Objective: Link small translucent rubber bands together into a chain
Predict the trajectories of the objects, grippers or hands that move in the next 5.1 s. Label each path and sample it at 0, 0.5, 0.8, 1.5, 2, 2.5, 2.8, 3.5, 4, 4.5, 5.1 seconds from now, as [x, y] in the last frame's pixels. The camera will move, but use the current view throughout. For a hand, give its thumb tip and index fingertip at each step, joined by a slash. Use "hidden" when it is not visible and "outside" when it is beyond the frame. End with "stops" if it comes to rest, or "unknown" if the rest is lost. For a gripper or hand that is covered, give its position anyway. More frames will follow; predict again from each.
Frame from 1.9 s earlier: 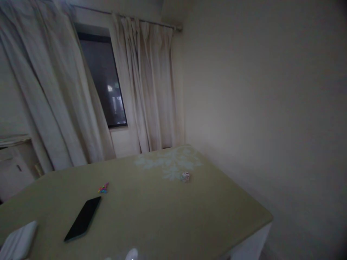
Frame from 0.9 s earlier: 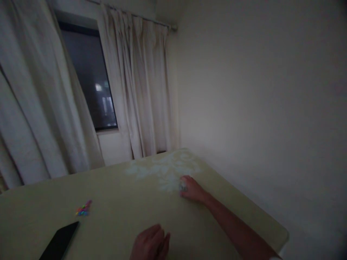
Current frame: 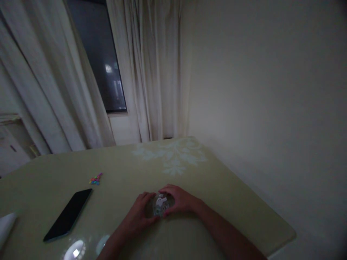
clear plastic lid with white cartoon sticker: [161, 201] [161, 203] [161, 201] [183, 175] stops
small clear plastic box base: [160, 206] [160, 207] [159, 206] [149, 191] [153, 191] [145, 185] [138, 185] [137, 189] stops
pile of small translucent rubber bands: [159, 207] [160, 209] [159, 208] [149, 192] [157, 198] [156, 197] [154, 200] [156, 199] [155, 199] [155, 193] [155, 194]
left hand: [156, 215]/[157, 195] [156, 217]/[157, 197] [156, 216]/[157, 195] [147, 198]/[147, 184] [142, 200]/[155, 185] [141, 193]/[142, 178] [140, 190]/[134, 178] [146, 197]/[147, 187] [156, 199]/[159, 195] [150, 198]/[154, 192] [154, 198]/[158, 193]
right hand: [163, 219]/[157, 192] [163, 222]/[157, 194] [164, 221]/[158, 192] [180, 181]/[182, 170] [156, 206]/[156, 187] [155, 209]/[153, 190] [154, 210]/[150, 196] [159, 206]/[157, 186] [158, 199]/[155, 197] [160, 192]/[154, 190] [157, 196]/[152, 196]

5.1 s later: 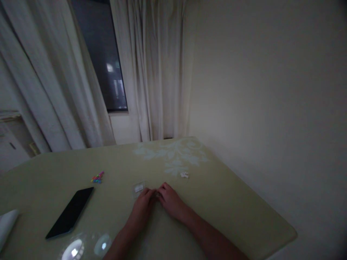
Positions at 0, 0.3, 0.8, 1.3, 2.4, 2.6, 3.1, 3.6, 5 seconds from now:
pile of small translucent rubber bands: [156, 194] [156, 192] [157, 198] [157, 196] [161, 199] [162, 199] [160, 197] [157, 194] [161, 200]
left hand: [156, 198]/[160, 193] [152, 196]/[158, 193] [152, 205]/[154, 193] [150, 196]/[155, 191] [155, 205]/[156, 193] [156, 203]/[158, 194] [154, 204]/[156, 193] [155, 195]/[159, 191] [142, 198]/[139, 204]
right hand: [159, 196]/[154, 196] [160, 193]/[155, 193] [159, 205]/[158, 189] [159, 192]/[154, 191] [169, 211]/[165, 194] [171, 214]/[167, 197] [161, 206]/[159, 188] [159, 193]/[157, 194] [162, 193]/[159, 190]

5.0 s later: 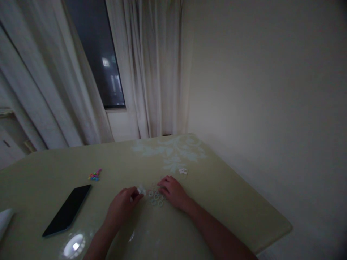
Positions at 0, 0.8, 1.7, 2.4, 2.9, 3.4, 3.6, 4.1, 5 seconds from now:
left hand: [141, 194]/[138, 200] [142, 193]/[144, 190] [146, 202]/[153, 198] [148, 190]/[151, 190] [151, 191]/[150, 193] [152, 193]/[154, 189] [151, 191]/[152, 188] [149, 190]/[152, 186] [151, 192]/[151, 191]
right hand: [160, 189]/[157, 186] [164, 186]/[162, 185] [169, 184]/[167, 185] [168, 181]/[167, 181] [167, 180]/[166, 179] [152, 195]/[155, 191] [160, 184]/[160, 184] [163, 191]/[163, 191] [163, 185]/[163, 188]

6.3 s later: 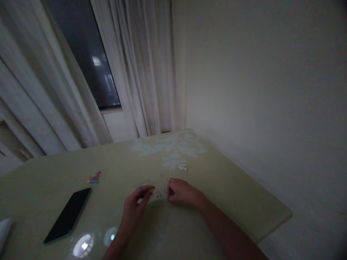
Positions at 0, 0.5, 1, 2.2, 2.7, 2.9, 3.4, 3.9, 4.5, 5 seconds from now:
left hand: [151, 191]/[153, 189] [154, 196]/[157, 194] [153, 194]/[155, 192] [145, 188]/[146, 185] [146, 190]/[149, 185] [146, 190]/[148, 186] stops
right hand: [171, 199]/[169, 198] [158, 194]/[159, 193] [173, 178]/[173, 178] [173, 188]/[172, 187] [172, 192]/[171, 192] [172, 190]/[171, 189] [174, 192]/[172, 192] [180, 176]/[179, 177] [178, 183]/[177, 184] [176, 176]/[174, 176]

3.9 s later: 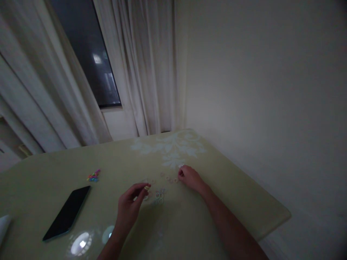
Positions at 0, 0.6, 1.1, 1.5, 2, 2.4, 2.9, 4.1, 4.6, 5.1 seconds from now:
small bunch of yellow rubber bands: [147, 188] [149, 188] [149, 188] [152, 191] [155, 194] [154, 193] [136, 187] hidden hidden hidden
left hand: [147, 188]/[148, 185] [148, 188]/[149, 186] [149, 188]/[150, 186] [152, 191]/[154, 189] [153, 194]/[156, 192] [154, 191]/[154, 190] [136, 185]/[138, 186] [136, 193]/[147, 186] [142, 195]/[149, 195] [147, 191]/[153, 188]
right hand: [180, 176]/[179, 177] [177, 182]/[177, 183] [175, 175]/[174, 175] [176, 186]/[175, 186] [156, 192]/[158, 194] [154, 190]/[156, 191] [160, 183]/[160, 183] [158, 194]/[158, 192] [161, 189]/[159, 189] [160, 188]/[158, 188]

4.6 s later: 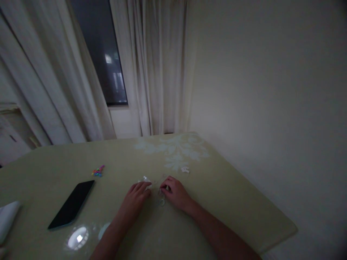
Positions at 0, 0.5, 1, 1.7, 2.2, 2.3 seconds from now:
small purple rubber band: hidden [160, 188] [158, 189] [158, 190] [154, 188] [153, 187]
left hand: [143, 195]/[150, 195] [149, 191]/[155, 189] [154, 192]/[159, 188] [156, 193]/[159, 192] [153, 189]/[154, 189] [153, 189]/[153, 189]

